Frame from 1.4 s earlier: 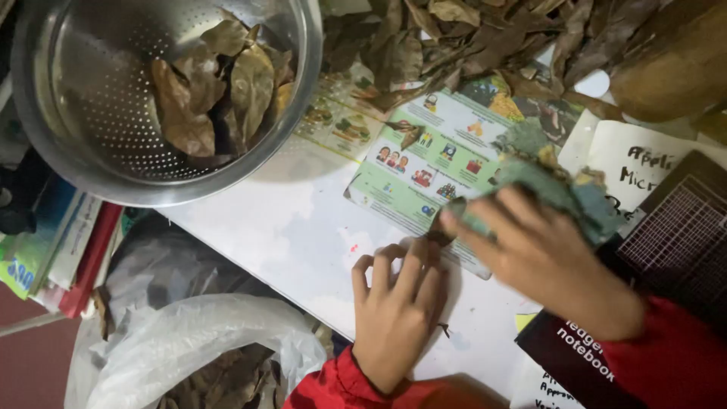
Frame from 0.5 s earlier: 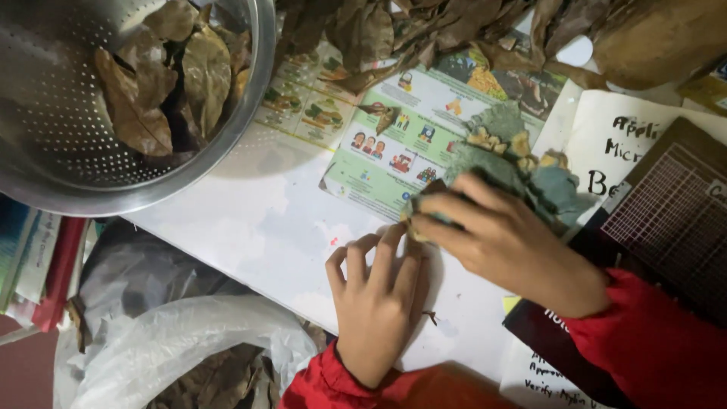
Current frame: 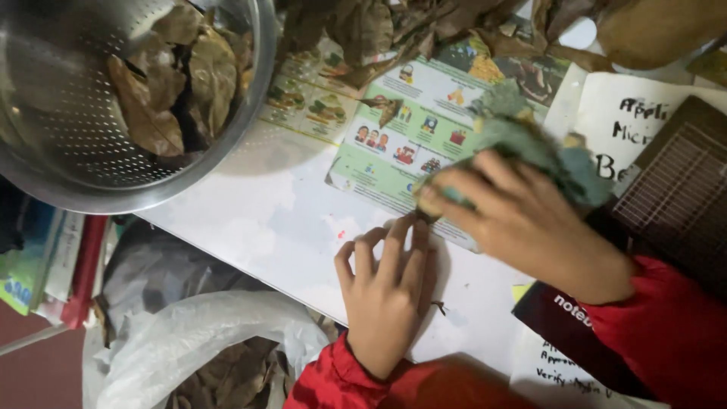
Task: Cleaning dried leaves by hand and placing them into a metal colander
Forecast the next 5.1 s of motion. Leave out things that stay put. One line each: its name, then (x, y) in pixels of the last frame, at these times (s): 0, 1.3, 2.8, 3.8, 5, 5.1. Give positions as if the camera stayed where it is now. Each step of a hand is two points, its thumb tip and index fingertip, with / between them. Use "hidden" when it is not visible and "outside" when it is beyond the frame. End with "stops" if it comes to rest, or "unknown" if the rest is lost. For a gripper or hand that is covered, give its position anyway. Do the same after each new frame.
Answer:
green and yellow cloth: (526, 150) (540, 137) (545, 146) (548, 145) (552, 130) (538, 153)
small dried brown leaf: (425, 211) (435, 194) (432, 185) (444, 164) (441, 182) (447, 165)
left hand: (429, 245)/(421, 226) (426, 235)/(419, 226) (442, 246)/(433, 206) (455, 237)/(438, 199) stops
right hand: (484, 212)/(423, 193) (493, 172)/(444, 160) (474, 181)/(439, 166) (499, 186)/(426, 181) (484, 176)/(447, 145) (456, 212)/(429, 190)

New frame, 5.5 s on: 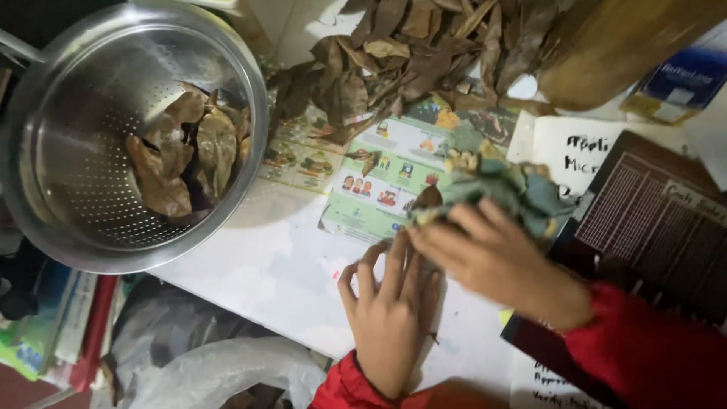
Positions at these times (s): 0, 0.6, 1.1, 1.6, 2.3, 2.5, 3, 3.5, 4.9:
green and yellow cloth: (500, 187) (531, 178) (544, 177) (540, 173) (542, 178) (534, 180) (516, 187) (500, 180) (497, 184)
small dried brown leaf: (425, 203) (424, 211) (361, 212) (201, 118) stops
oval dried brown leaf: hidden hidden hidden hidden outside (395, 90) (397, 218) (416, 206) (406, 219)
left hand: (434, 269)/(417, 243) (424, 234)/(413, 250) (360, 240)/(358, 248) (390, 96)/(363, 86) outside (417, 87)/(374, 61) (426, 250)/(415, 224) (413, 267)/(403, 240) (408, 277)/(394, 249)
right hand: (443, 246)/(412, 231) (454, 192)/(426, 178) (467, 192)/(434, 175) (466, 194)/(432, 176) (466, 200)/(438, 187) (468, 194)/(439, 182) (441, 217)/(406, 212) (451, 227)/(401, 217) (436, 214)/(410, 212)

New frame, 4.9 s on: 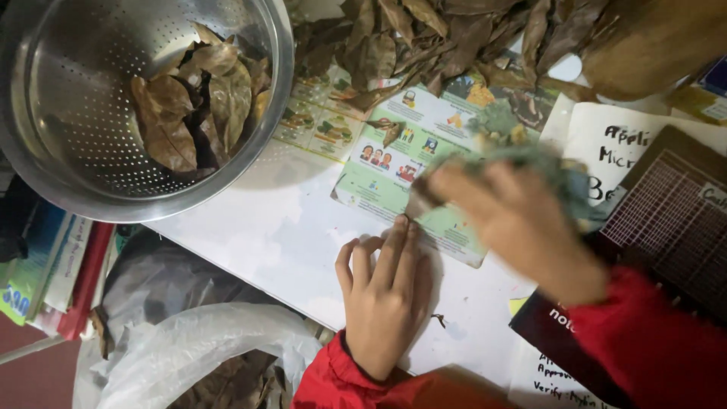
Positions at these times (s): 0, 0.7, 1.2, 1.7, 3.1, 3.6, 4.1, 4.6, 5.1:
green and yellow cloth: (532, 165) (544, 153) (547, 160) (543, 162) (566, 142) (571, 141) (538, 156) (531, 160) (544, 142)
oval dried brown leaf: (427, 193) (466, 146) (460, 159) (457, 156) (456, 162) (442, 179) (447, 164) (445, 166) (442, 182)
left hand: (422, 254)/(412, 223) (429, 255)/(418, 215) (449, 232)/(427, 194) (447, 232)/(423, 196) (436, 196)/(433, 215) (423, 211)/(406, 226) (429, 249)/(430, 227) (428, 258)/(428, 230) (429, 256)/(420, 263)
right hand: (459, 192)/(432, 186) (484, 184)/(443, 164) (463, 187)/(435, 183) (496, 200)/(429, 190) (505, 166)/(480, 127) (543, 157)/(508, 120) (463, 208)/(426, 197) (470, 225)/(424, 214) (494, 181)/(448, 161)

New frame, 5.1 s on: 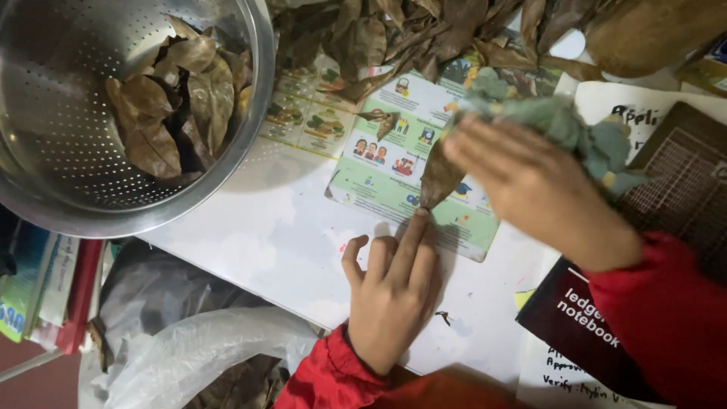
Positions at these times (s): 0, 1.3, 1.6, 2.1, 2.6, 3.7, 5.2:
green and yellow cloth: (548, 127) (550, 143) (546, 142) (550, 142) (580, 124) (621, 139) (594, 117)
oval dried brown leaf: (441, 174) (441, 169) (447, 154) (440, 153) (452, 179) (214, 78) (214, 78)
left hand: (430, 253)/(421, 260) (435, 255)/(424, 251) (431, 253)/(420, 256) (434, 256)/(424, 252) (430, 233)/(430, 241) outside (469, 130)/(464, 109)
right hand: (495, 171)/(446, 152) (482, 189)/(428, 177) (456, 212)/(422, 201) (464, 203)/(421, 201) (489, 147)/(462, 122) (491, 160)/(477, 140) (498, 133)/(488, 135)

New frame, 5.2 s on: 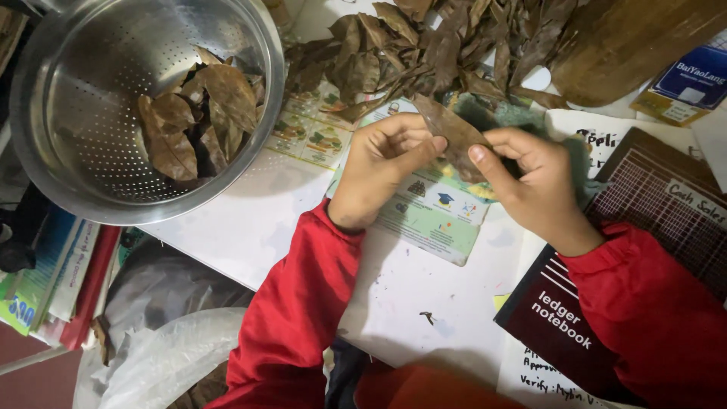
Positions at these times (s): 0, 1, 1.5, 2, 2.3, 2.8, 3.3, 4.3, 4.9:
green and yellow cloth: (525, 125) (525, 125) (525, 125) (525, 125) (525, 125) (525, 125) (527, 139) (491, 143) (481, 146)
curled dried brown leaf: (453, 134) (473, 161) (476, 172) (479, 184) (476, 184) (465, 162) (429, 173) (425, 189) (426, 194)
left hand: (447, 144)/(443, 126) (460, 162)/(465, 142) (468, 174)/(465, 150) (474, 171)/(482, 140) (470, 164)/(468, 152) (453, 156)/(441, 131) (413, 177)/(416, 148) (424, 238)/(427, 179) (430, 237)/(429, 174)
right hand: (472, 147)/(463, 149) (471, 174)/(480, 172) (470, 185)/(481, 183) (471, 187)/(463, 171) (467, 183)/(464, 179) (463, 170)/(468, 175) (448, 174)/(462, 152) (436, 235)/(430, 220) (437, 190)/(430, 191)

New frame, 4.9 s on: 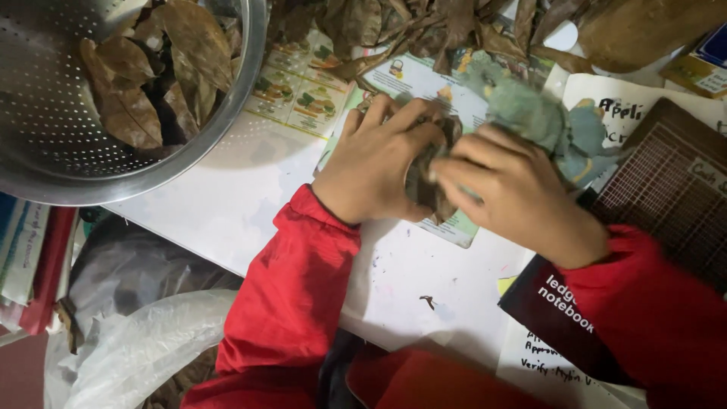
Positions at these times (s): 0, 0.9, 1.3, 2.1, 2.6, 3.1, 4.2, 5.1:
green and yellow cloth: (536, 123) (525, 125) (546, 111) (515, 128) (521, 120) (530, 119) (557, 100) (585, 112)
curled dried brown leaf: (432, 170) (432, 162) (432, 172) (419, 169) (416, 180) (422, 172) (429, 178) (429, 213)
left hand: (434, 219)/(436, 148) (434, 220)/(433, 152) (436, 236)/(418, 175) (449, 275)/(415, 228) (441, 266)/(415, 227) (439, 264)/(417, 225) (436, 262)/(422, 226) (425, 210)/(423, 196)
right hand: (445, 168)/(439, 169) (445, 187)/(439, 183) (468, 151)/(461, 140) (429, 198)/(406, 193) (443, 156)/(427, 143) (417, 172)/(411, 167) (453, 149)/(468, 155) (446, 178)/(437, 173)

